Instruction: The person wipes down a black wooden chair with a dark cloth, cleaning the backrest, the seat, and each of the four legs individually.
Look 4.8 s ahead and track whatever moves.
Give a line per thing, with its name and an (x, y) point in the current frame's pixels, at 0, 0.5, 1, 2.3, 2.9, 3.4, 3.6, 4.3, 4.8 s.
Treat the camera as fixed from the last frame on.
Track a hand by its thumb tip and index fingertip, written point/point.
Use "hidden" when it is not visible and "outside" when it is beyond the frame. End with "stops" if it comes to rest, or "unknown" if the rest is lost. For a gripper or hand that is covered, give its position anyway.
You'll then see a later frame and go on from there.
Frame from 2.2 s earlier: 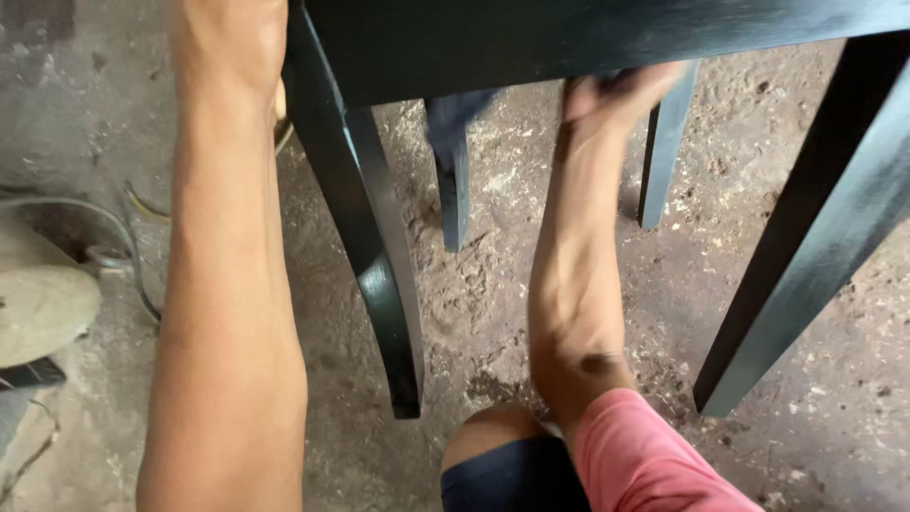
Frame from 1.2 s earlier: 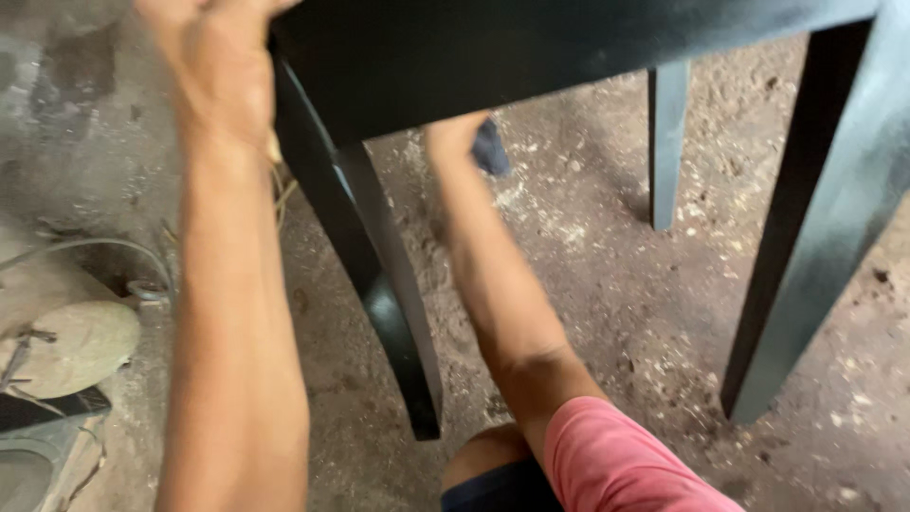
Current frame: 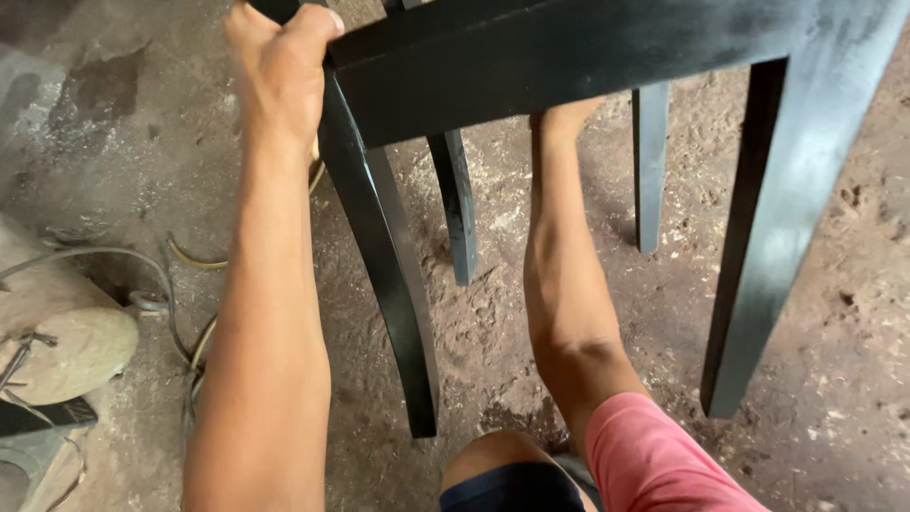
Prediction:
black wooden chair: (526, 60) (525, 49) (512, 114) (486, 181) (620, 33) outside outside outside outside
dark cloth: hidden (634, 316) hidden outside outside outside outside outside outside
left hand: (327, 24)/(313, 40) (323, 9)/(319, 4) (312, 57)/(280, 22) outside unknown
right hand: (580, 53)/(577, 44) (647, 326)/(708, 252) unknown

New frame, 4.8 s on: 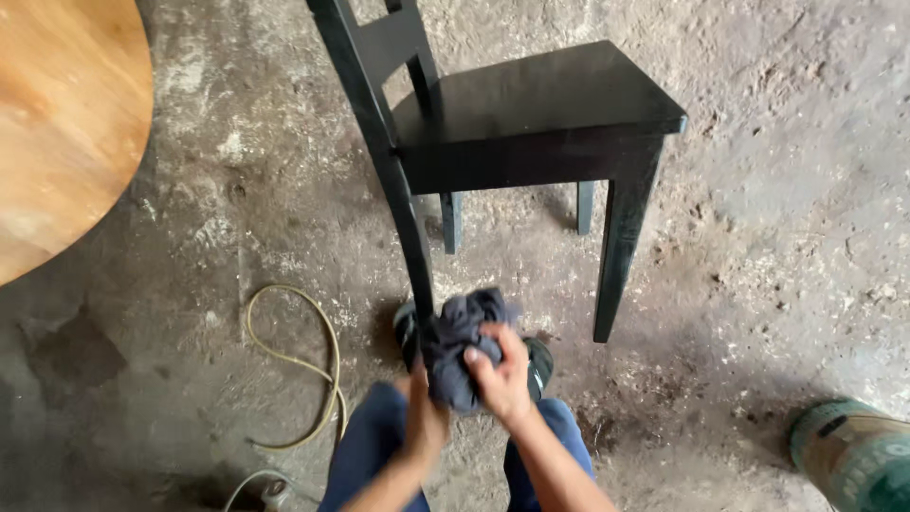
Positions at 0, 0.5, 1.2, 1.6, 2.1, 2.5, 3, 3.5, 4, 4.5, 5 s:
black wooden chair: (498, 121) (498, 121) (528, 97) (527, 115) (525, 108) (523, 108) (520, 105) (525, 111) (531, 109) (533, 113) (525, 120)
dark cloth: (464, 341) (455, 384) (583, 163) (563, 154) (600, 170) (586, 221) (597, 134) (542, 177) (518, 140) (561, 150) (547, 174)
left hand: (434, 349)/(425, 320) (433, 378)/(428, 354) (465, 165)/(455, 132) (482, 160)/(457, 107) (480, 158)/(457, 105) (477, 158)/(459, 107) (484, 165)/(465, 112) stops
right hand: (470, 354)/(478, 339) (486, 411)/(485, 367) (604, 170)/(599, 152) (555, 152)/(580, 144) (569, 124)/(595, 117) (566, 223)/(604, 219) (585, 114)/(609, 113) (540, 165)/(567, 150) (537, 88)/(543, 82) (544, 94)/(545, 90) (553, 101)/(558, 91)

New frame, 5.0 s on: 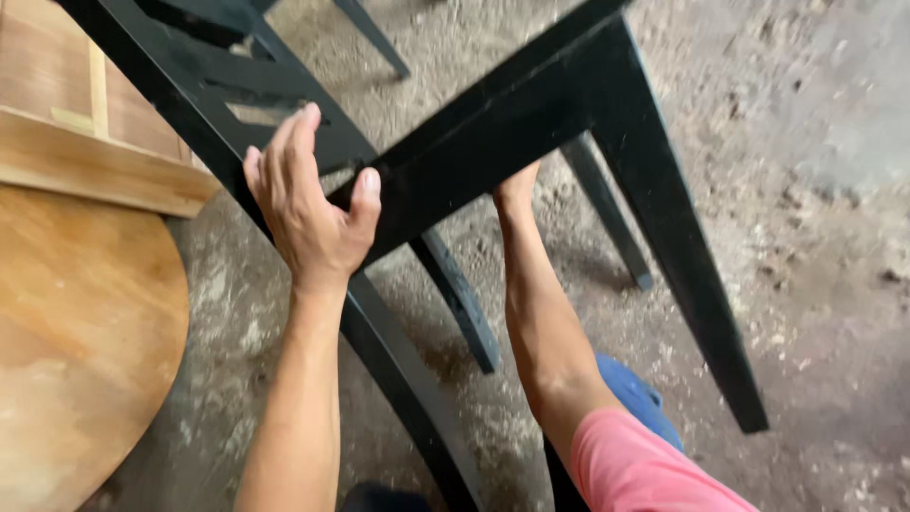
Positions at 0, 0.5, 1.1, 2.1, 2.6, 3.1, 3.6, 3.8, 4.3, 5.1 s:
black wooden chair: (462, 149) (460, 150) (460, 150) (452, 151) (446, 155) (452, 157) (440, 163) stops
dark cloth: (535, 214) (513, 246) (641, 207) (593, 226) (597, 222) (613, 130) (569, 155) (607, 163) (568, 173) (564, 173)
left hand: (373, 174)/(313, 119) (383, 238)/(338, 217) (557, 191)/(580, 170) (579, 254)/(544, 205) (573, 207)/(567, 192) (567, 103)/(565, 101) (551, 99)/(530, 99) (585, 120)/(573, 112) (549, 132)/(537, 124) (553, 123)/(536, 109)
right hand: (511, 142)/(515, 133) (519, 248)/(518, 220) (776, 119)/(742, 97) (752, 146)/(726, 110) (696, 155)/(692, 131) (640, 170)/(680, 138) (621, 186)/(678, 147) (619, 188)/(675, 144) (624, 186)/(680, 149) (625, 180)/(683, 145)

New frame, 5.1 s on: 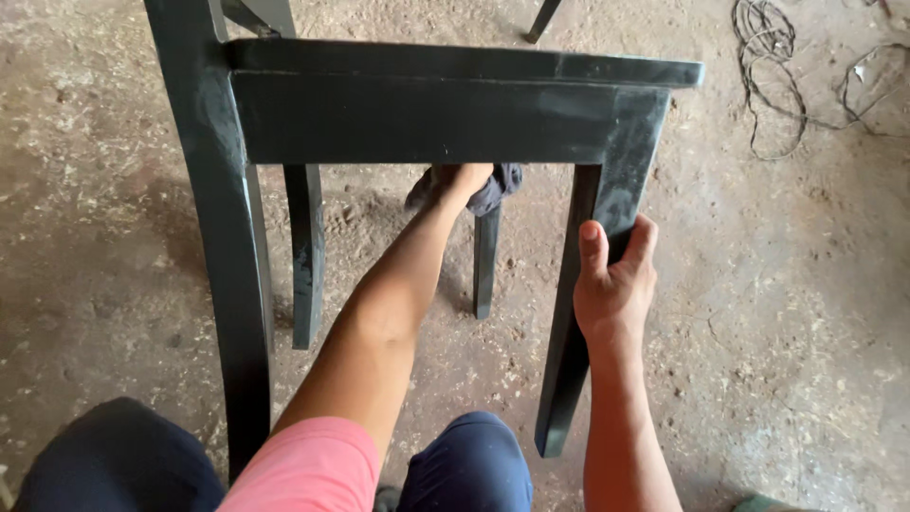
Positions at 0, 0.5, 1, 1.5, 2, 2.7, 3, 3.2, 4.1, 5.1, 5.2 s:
black wooden chair: (419, 111) (437, 124) (480, 123) (465, 121) (478, 119) (479, 120) (474, 116) (479, 110) (480, 107) (456, 113) (465, 118)
dark cloth: (483, 189) (451, 295) (390, 269) (263, 182) (308, 240) (357, 206) (292, 224) (332, 222) (320, 256) (337, 219) (311, 215)
left hand: (499, 141)/(490, 118) (465, 287)/(429, 241) (358, 28)/outside (377, 68)/outside (399, 72)/outside (402, 89)/outside (398, 75)/outside (399, 75)/outside (390, 62)/outside (377, 62)/outside (382, 63)/outside
right hand: (587, 226)/(622, 221) (488, 342)/(573, 300) (444, 256)/(419, 223) (317, 107)/(336, 106) (296, 184)/(301, 140) (329, 168)/(318, 141) (306, 240)/(275, 192) (350, 254)/(317, 193) (300, 241)/(262, 199) (343, 149)/(340, 147) (316, 140)/(316, 126)

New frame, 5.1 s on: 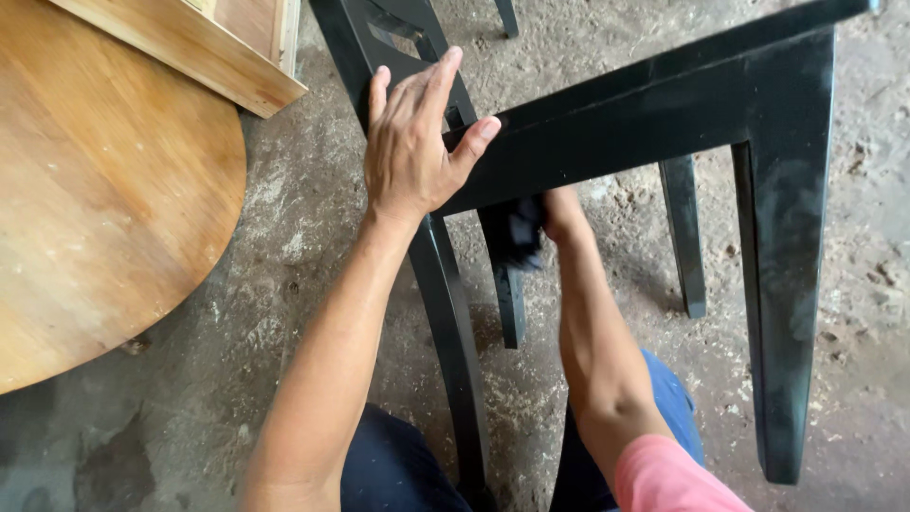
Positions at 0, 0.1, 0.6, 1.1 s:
dark cloth: (518, 235) (497, 235) (497, 241) (502, 226)
right hand: (514, 176)/(513, 174) (492, 174)/(492, 163) (495, 187)/(491, 155) (496, 186)/(496, 156)

